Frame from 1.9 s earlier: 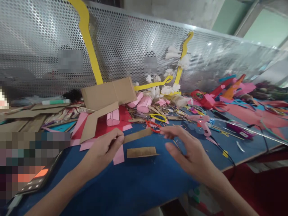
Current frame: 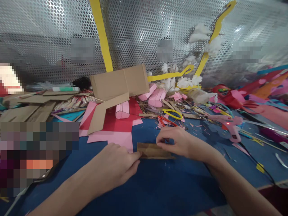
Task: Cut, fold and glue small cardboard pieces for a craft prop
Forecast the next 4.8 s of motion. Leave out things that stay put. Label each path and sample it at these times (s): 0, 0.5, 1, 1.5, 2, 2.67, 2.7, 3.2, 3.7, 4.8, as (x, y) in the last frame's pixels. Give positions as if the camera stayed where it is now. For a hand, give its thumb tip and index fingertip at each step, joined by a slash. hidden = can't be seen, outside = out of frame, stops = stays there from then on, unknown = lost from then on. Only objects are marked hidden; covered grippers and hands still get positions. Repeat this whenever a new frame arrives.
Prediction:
folded cardboard piece: (155, 154) (155, 154) (155, 154) (155, 154) (154, 154) (155, 154) (155, 154) (152, 132) (143, 131) (143, 138)
flat cardboard strip: (152, 146) (152, 147) (153, 146) (153, 146) (152, 146) (152, 146) (152, 146) (155, 125) (151, 125) (150, 131)
left hand: (136, 160)/(138, 159) (136, 160)/(137, 160) (136, 160)/(138, 160) (136, 160)/(137, 161) (136, 159)/(137, 160) (136, 159)/(137, 161) (136, 159)/(137, 161) (142, 140)/(127, 147) (145, 141)/(143, 128) (147, 145)/(149, 130)
right hand: (160, 144)/(159, 148) (159, 144)/(160, 148) (160, 144)/(161, 148) (160, 144)/(161, 148) (160, 144)/(161, 149) (159, 144)/(161, 150) (159, 144)/(161, 150) (165, 129)/(164, 132) (159, 130)/(160, 136) (158, 135)/(160, 140)

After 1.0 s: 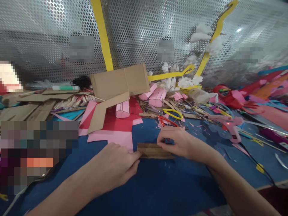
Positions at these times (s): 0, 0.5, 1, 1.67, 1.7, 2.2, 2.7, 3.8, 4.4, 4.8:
folded cardboard piece: (155, 154) (155, 154) (155, 154) (155, 154) (155, 154) (152, 131) (144, 130) (143, 138) stops
flat cardboard strip: (153, 146) (153, 146) (152, 146) (153, 146) (153, 146) (156, 125) (150, 126) (150, 132) stops
left hand: (136, 160)/(138, 159) (136, 160)/(137, 160) (136, 159)/(137, 159) (136, 159)/(137, 161) (136, 159)/(137, 161) (142, 139)/(128, 147) (145, 140)/(144, 127) (147, 145)/(149, 129) (146, 145)/(148, 130) (146, 146)/(148, 136)
right hand: (161, 143)/(161, 148) (160, 144)/(161, 148) (160, 144)/(161, 149) (160, 144)/(161, 150) (160, 144)/(161, 150) (165, 128)/(165, 132) (159, 130)/(160, 135) (159, 135)/(160, 140) (158, 135)/(161, 144) (158, 135)/(160, 144)

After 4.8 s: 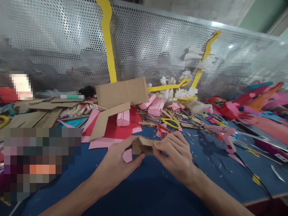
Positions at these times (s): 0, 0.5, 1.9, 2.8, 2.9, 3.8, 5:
folded cardboard piece: (141, 147) (144, 141) (142, 141) (142, 143) stops
left hand: (144, 153)/(146, 144) (145, 147)/(146, 139) (141, 145)/(143, 142) (143, 148)/(144, 139) stops
right hand: (155, 143)/(157, 152) (151, 139)/(153, 143) (150, 143)/(153, 151) (149, 142)/(154, 150) (149, 143)/(155, 151) (149, 140)/(157, 148) (148, 140)/(156, 148)

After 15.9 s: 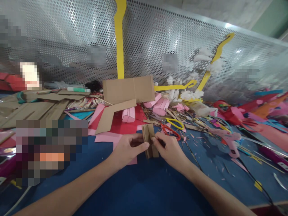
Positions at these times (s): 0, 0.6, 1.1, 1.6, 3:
right hand: (154, 138)/(161, 147) (154, 138)/(161, 147) (153, 138)/(161, 147) (153, 138)/(161, 147) (157, 135)/(161, 140)

